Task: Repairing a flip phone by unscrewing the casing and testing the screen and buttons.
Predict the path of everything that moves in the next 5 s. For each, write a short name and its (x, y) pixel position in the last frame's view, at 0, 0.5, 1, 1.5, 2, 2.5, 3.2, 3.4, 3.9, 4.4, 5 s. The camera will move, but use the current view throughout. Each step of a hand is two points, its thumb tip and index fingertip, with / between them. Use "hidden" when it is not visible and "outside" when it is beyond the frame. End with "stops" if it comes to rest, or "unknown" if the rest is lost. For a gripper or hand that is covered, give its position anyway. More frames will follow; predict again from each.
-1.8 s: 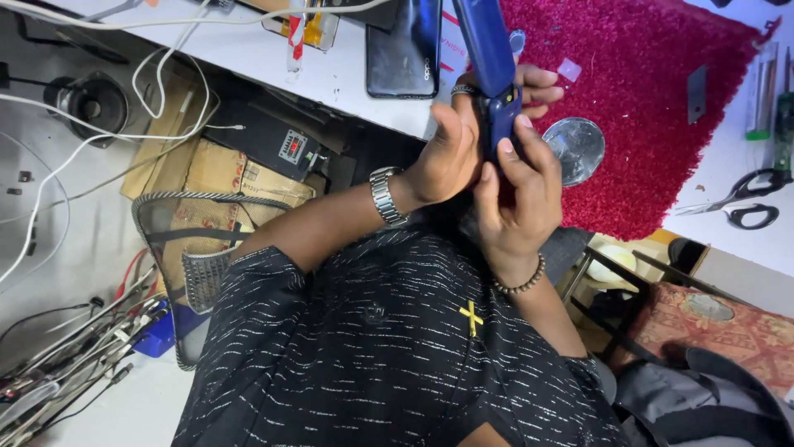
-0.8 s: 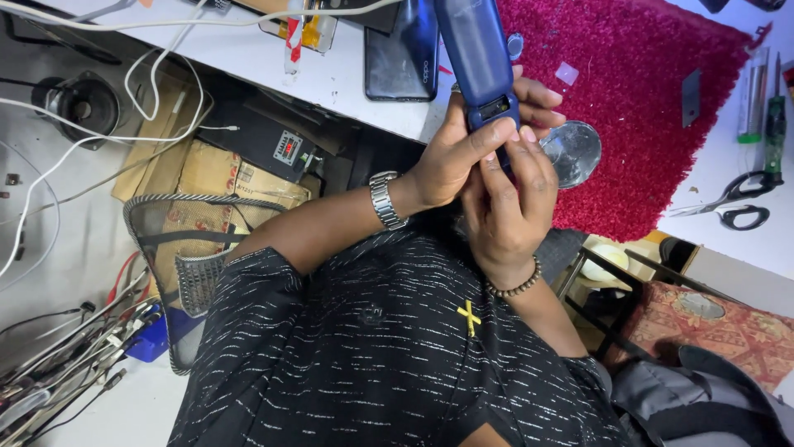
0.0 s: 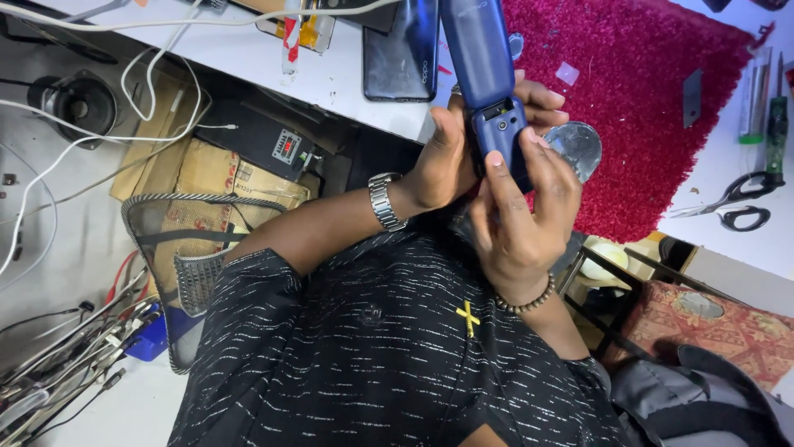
blue flip phone: (491, 99) (497, 105) (562, 166) (541, 168) (514, 180) (537, 174) (554, 159) (553, 160) (543, 198) (528, 191) (555, 214)
blue phone back cover: (504, 142) (550, 169) (602, 210) (580, 201) (534, 209) (583, 188) (558, 163) (556, 166) (548, 204) (530, 196) (560, 215)
left hand: (437, 119)/(530, 84) (523, 147)/(555, 101) (546, 198)/(545, 173) (518, 162)/(503, 162) (531, 153)/(517, 145) (545, 129)/(518, 129) (489, 144)/(562, 117) (529, 156)/(561, 120) (557, 207)/(578, 164) (565, 178)/(569, 154) (548, 214)/(584, 168)
right hand: (494, 175)/(497, 154) (549, 198)/(581, 172) (649, 210)/(650, 167) (614, 191)/(614, 133) (550, 206)/(530, 164) (605, 197)/(604, 149) (541, 199)/(581, 153) (536, 204)/(574, 160) (558, 230)/(550, 205) (544, 211)/(552, 156) (556, 251)/(559, 185)

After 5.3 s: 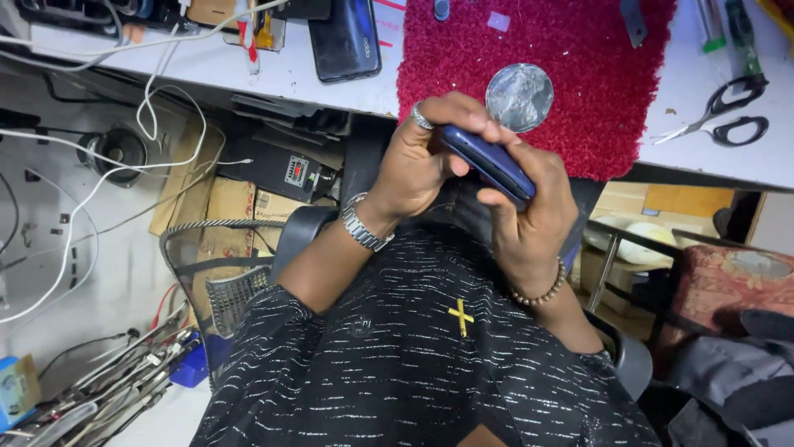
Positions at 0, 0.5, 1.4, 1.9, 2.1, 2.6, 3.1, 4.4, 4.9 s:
blue flip phone: (488, 164) (476, 151) (483, 147) (475, 156) (505, 143) (509, 136) (466, 155) (490, 150) (500, 156)
blue phone back cover: (491, 159) (478, 148) (485, 142) (476, 159) (505, 146) (509, 139) (469, 151) (491, 146) (501, 150)
left hand: (465, 168)/(477, 118) (456, 157)/(472, 121) (458, 144)/(458, 119) (468, 126)/(477, 84) (506, 178)/(509, 90) (502, 198)/(507, 119) (456, 158)/(451, 106) (449, 157)/(493, 112) (477, 176)/(495, 136)
right hand: (480, 199)/(513, 144) (476, 177)/(491, 145) (494, 170)/(504, 133) (512, 153)/(458, 143) (532, 141)/(480, 131) (529, 157)/(512, 112) (491, 184)/(484, 140) (467, 178)/(522, 135) (492, 173)/(536, 125)

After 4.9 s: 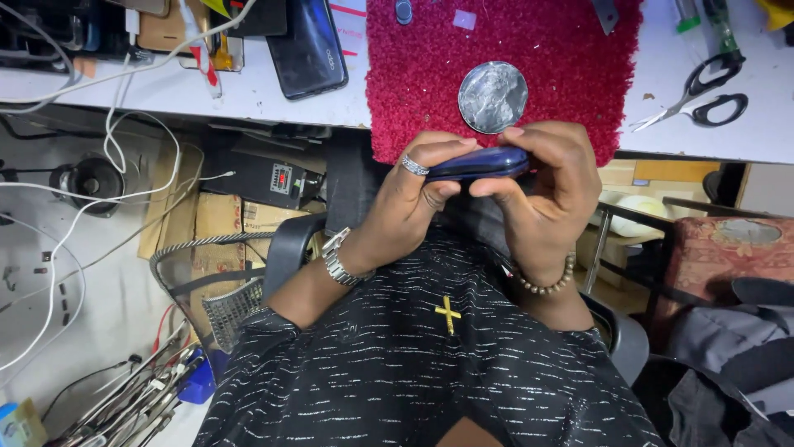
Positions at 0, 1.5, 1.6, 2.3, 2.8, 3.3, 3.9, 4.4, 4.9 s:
blue flip phone: (479, 165) (479, 158) (474, 152) (489, 138) (535, 84) (637, 28) (633, 37) (621, 33) (619, 29)
left hand: (458, 187)/(473, 143) (444, 127)/(422, 142) (452, 120)/(478, 80) (474, 50)/(463, 37) (428, 102)/(426, 66) (434, 115)/(434, 80) (431, 129)/(446, 107) (430, 119)/(439, 105) (423, 119)/(435, 104)
right hand: (472, 186)/(514, 130) (525, 180)/(499, 149) (525, 188)/(495, 160) (494, 182)/(479, 155) (524, 133)/(524, 96) (609, 88)/(618, 49) (602, 93)/(615, 60) (603, 84)/(609, 49) (599, 82)/(603, 47)

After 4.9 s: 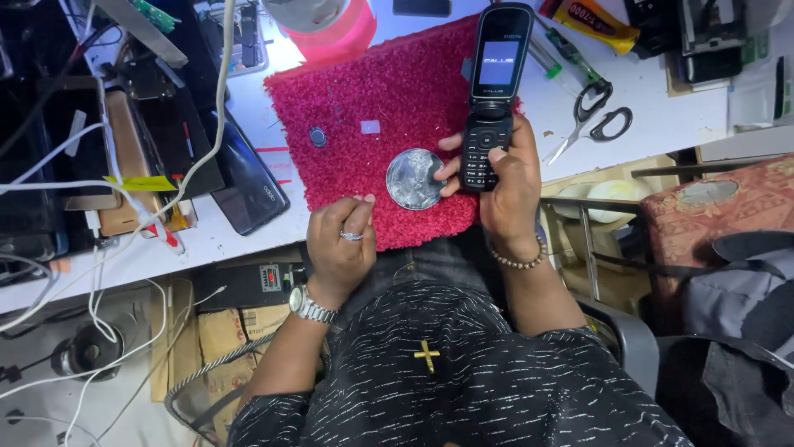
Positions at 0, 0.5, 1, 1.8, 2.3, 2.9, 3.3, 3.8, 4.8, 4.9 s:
blue flip phone: (493, 108) (490, 104) (490, 105) (489, 106) (490, 107) (451, 181) (430, 215) (434, 239) (466, 286) (461, 281)
left hand: (366, 215)/(372, 201) (366, 216)/(372, 201) (367, 216)/(373, 202) (366, 218)/(373, 204) (368, 217)/(374, 203) (405, 210)/(393, 171) (444, 198)/(437, 185) (439, 199)/(439, 169) (427, 260)/(472, 218) (421, 267)/(482, 224)
right hand: (494, 152)/(487, 123) (493, 150)/(486, 122) (492, 151)/(484, 122) (493, 154)/(485, 123) (494, 153)/(486, 122) (456, 218)/(451, 191) (437, 251)/(428, 224) (442, 268)/(431, 241) (481, 315)/(460, 294) (474, 311)/(458, 287)

